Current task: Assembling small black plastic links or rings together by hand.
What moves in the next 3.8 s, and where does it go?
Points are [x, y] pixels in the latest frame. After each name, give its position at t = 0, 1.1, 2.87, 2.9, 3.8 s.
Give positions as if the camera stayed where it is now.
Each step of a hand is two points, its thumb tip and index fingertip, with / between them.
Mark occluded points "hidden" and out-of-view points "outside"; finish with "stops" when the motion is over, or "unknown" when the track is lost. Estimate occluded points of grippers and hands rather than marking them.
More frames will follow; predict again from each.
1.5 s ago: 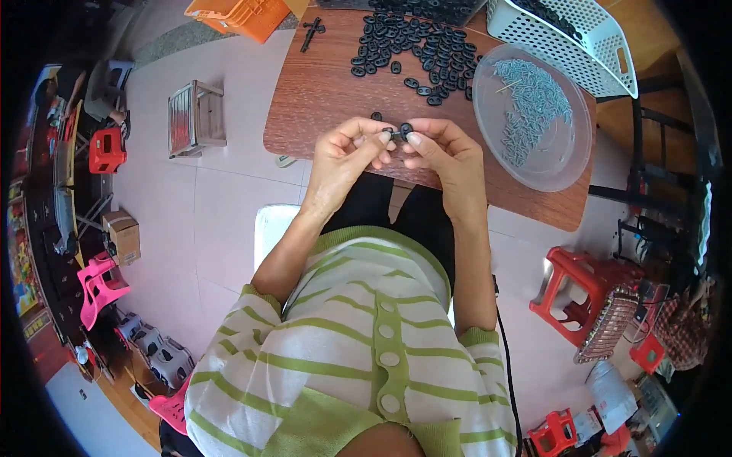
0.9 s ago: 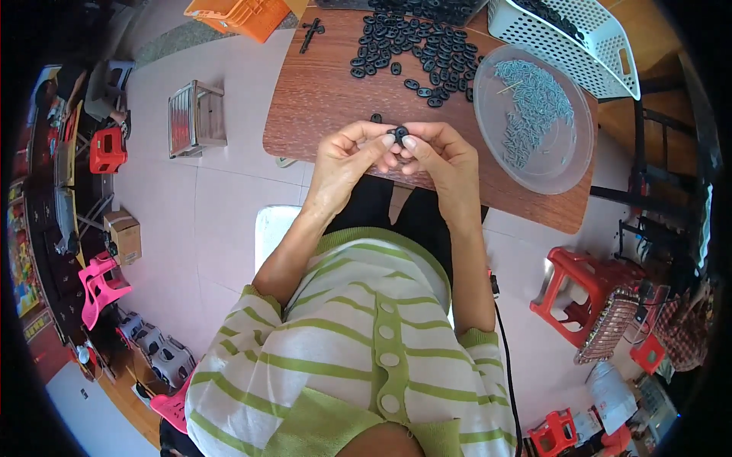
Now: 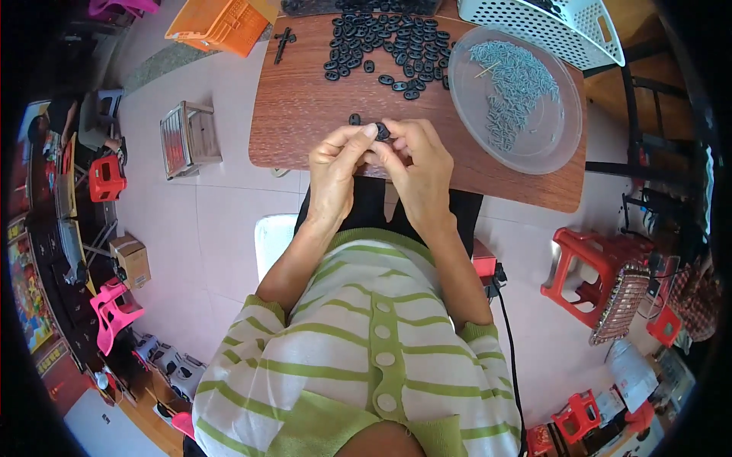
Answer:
small black plastic insert: [380, 131] [384, 113] hidden hidden hidden
black oval plastic link: [383, 131] [387, 112] hidden hidden hidden
small black plastic insert: hidden hidden [428, 173] [429, 173] [412, 163]
left hand: [368, 131]/[376, 131] [373, 126]/[382, 110] [417, 165]/[421, 162] [419, 167]/[423, 165] [410, 163]/[414, 155]
right hand: [377, 148]/[389, 125] [395, 120]/[395, 112] [538, 120]/[541, 118] [537, 118]/[540, 116] [536, 110]/[537, 110]

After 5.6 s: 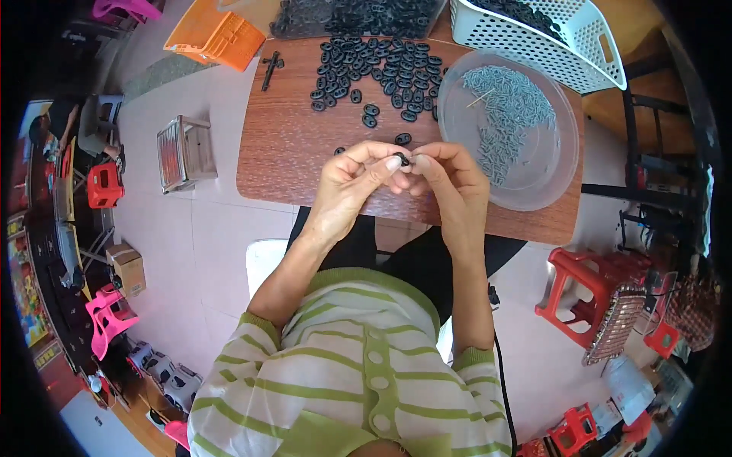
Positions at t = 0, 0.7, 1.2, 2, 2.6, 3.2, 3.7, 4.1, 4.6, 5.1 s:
small black plastic insert: [401, 159] [387, 175] [379, 185] [354, 174] [368, 179] stops
black oval plastic link: [403, 138] [403, 138] [403, 138] [407, 139] [397, 164] [380, 169] [378, 168] [374, 172] stops
tiny metal spring: [412, 161] [393, 177] [380, 175] [361, 172] [376, 177] hidden hidden hidden hidden hidden
left hand: [392, 160]/[405, 153] [381, 177]/[391, 167] [372, 188]/[380, 177] [346, 177]/[355, 168] [358, 183]/[368, 174] [365, 183]/[373, 173] [362, 181]/[370, 171] [361, 181]/[366, 168] [365, 185]/[372, 170] [356, 172]/[365, 171]
right hand: [423, 161]/[418, 154] [399, 177]/[396, 172] [388, 184]/[386, 180] [400, 142]/[417, 135] [406, 170]/[404, 167] [394, 174]/[387, 171] [391, 175]/[383, 170] [384, 177]/[378, 173] [382, 181]/[378, 179] [367, 190]/[380, 166]

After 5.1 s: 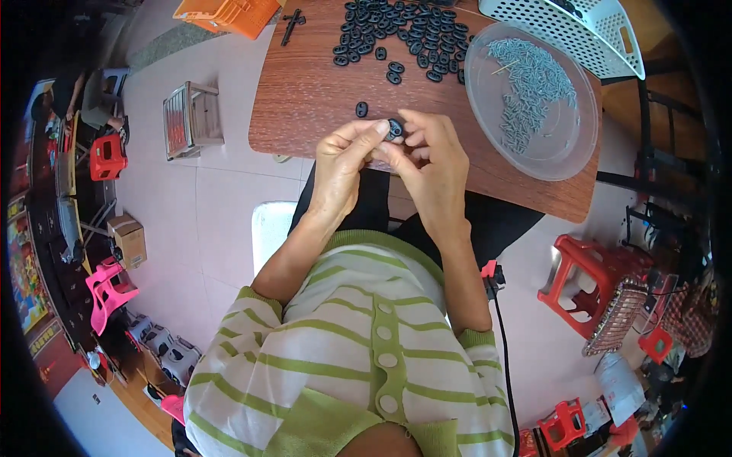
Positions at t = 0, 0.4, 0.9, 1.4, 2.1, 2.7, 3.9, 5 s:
small black plastic insert: [392, 129] [397, 130] [400, 161] [405, 122] hidden hidden hidden hidden
black oval plastic link: [395, 128] [400, 130] [402, 160] [407, 119] hidden hidden hidden hidden
small black plastic insert: hidden hidden hidden hidden hidden [406, 102] [400, 125] [424, 144]
left hand: [379, 126]/[388, 126] [382, 126]/[393, 121] [391, 166]/[403, 148] [393, 118]/[405, 105] [411, 56]/[412, 48] [399, 101]/[402, 88] [391, 126]/[392, 123] [412, 149]/[414, 140]
right hand: [390, 145]/[405, 121] [394, 147]/[404, 126] [396, 176]/[403, 162] [404, 133]/[410, 118] [577, 25]/[589, 17] [414, 113]/[414, 102] [557, 131]/[560, 129] [555, 114]/[556, 110]

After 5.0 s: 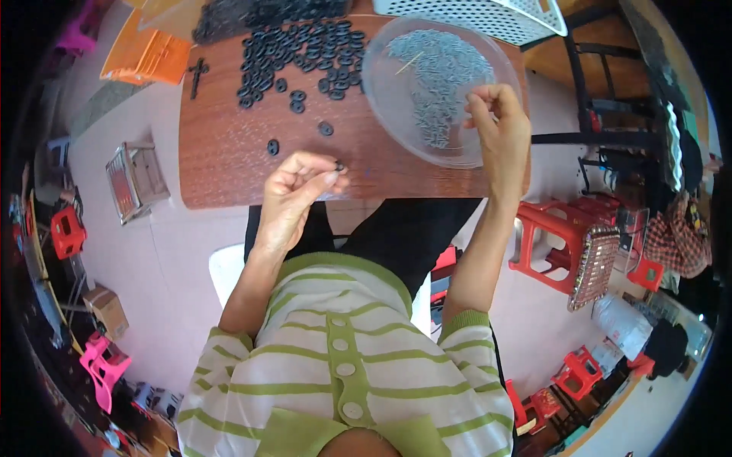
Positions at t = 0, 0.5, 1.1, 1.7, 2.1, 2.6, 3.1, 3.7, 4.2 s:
small black plastic insert: [339, 167] [322, 161] [310, 161] [314, 164] [305, 159] [312, 165] [304, 160] stops
tiny metal spring: hidden [336, 160] [317, 161] hidden hidden hidden [311, 161] stops
left hand: [328, 175]/[328, 165] [315, 167]/[323, 153] [301, 167]/[304, 160] [307, 171]/[312, 164] [301, 166]/[304, 161] [308, 170]/[310, 165] [299, 166]/[300, 158] stops
right hand: [471, 99]/[471, 94] [353, 163]/[349, 151] [327, 163]/[319, 156] [327, 165]/[322, 164] [324, 167]/[317, 161] [324, 167]/[320, 165] [343, 140]/[346, 126] [336, 136]/[340, 124] [332, 150]/[335, 133]

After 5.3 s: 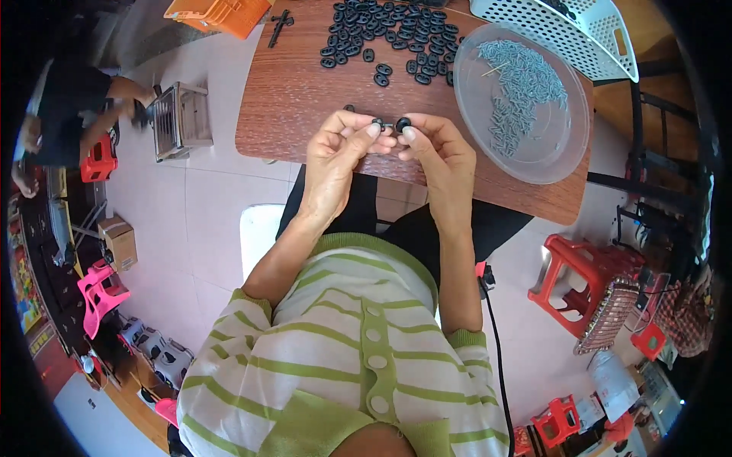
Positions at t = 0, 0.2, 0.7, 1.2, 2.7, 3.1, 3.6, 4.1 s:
small black plastic insert: [377, 123] [379, 127] [380, 126] [383, 129] [383, 131] [381, 130] [394, 135] [408, 140]
black oval plastic link: [403, 125] [400, 125] [396, 125] [393, 128] [389, 130] [387, 131] [399, 137] [412, 143]
left hand: [369, 126]/[373, 123] [372, 128]/[374, 125] [371, 131]/[374, 127] [374, 134]/[376, 128] [372, 142]/[377, 137] [365, 132]/[365, 130] [391, 131]/[386, 142] [385, 122]/[384, 128]
right hand: [409, 133]/[407, 122] [408, 135]/[404, 123] [407, 134]/[404, 121] [402, 138]/[399, 125] [404, 139]/[400, 131] [406, 147]/[406, 142] [421, 162]/[427, 158] [413, 175]/[430, 159]

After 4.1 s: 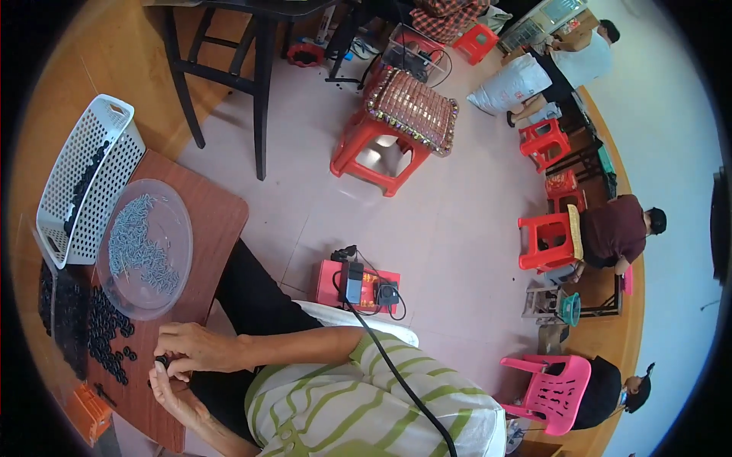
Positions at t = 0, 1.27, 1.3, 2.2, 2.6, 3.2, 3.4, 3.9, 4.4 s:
clear plastic bowl of small metal springs: [144, 249] [144, 249] [144, 249] [144, 249] [144, 249] [144, 249] [144, 249] [144, 249] [156, 239]
small black plastic insert: [162, 361] [159, 381] [160, 381] [155, 368] [154, 366] [127, 261] [88, 159] hidden hidden
black oval plastic link: [162, 361] [159, 381] [160, 381] [155, 368] [154, 366] [127, 261] [88, 159] hidden hidden
black oval plastic link: [147, 387] [147, 387] [147, 387] [147, 387] [147, 387] [147, 387] [147, 387] [147, 387] [149, 370]
left hand: [156, 366]/[162, 366] [160, 390]/[150, 376] [160, 390]/[150, 376] [156, 378]/[147, 363] [154, 375]/[147, 361] [167, 376]/[163, 363] [167, 379]/[163, 367] [148, 387]/[143, 379] [154, 366]/[143, 362]
right hand: [174, 375]/[167, 358] [162, 393]/[166, 381] [163, 392]/[166, 380] [159, 371]/[162, 365] [159, 371]/[161, 362] [131, 258]/[128, 254] [88, 161]/[91, 151] [98, 246]/[97, 234] [157, 308]/[149, 298]

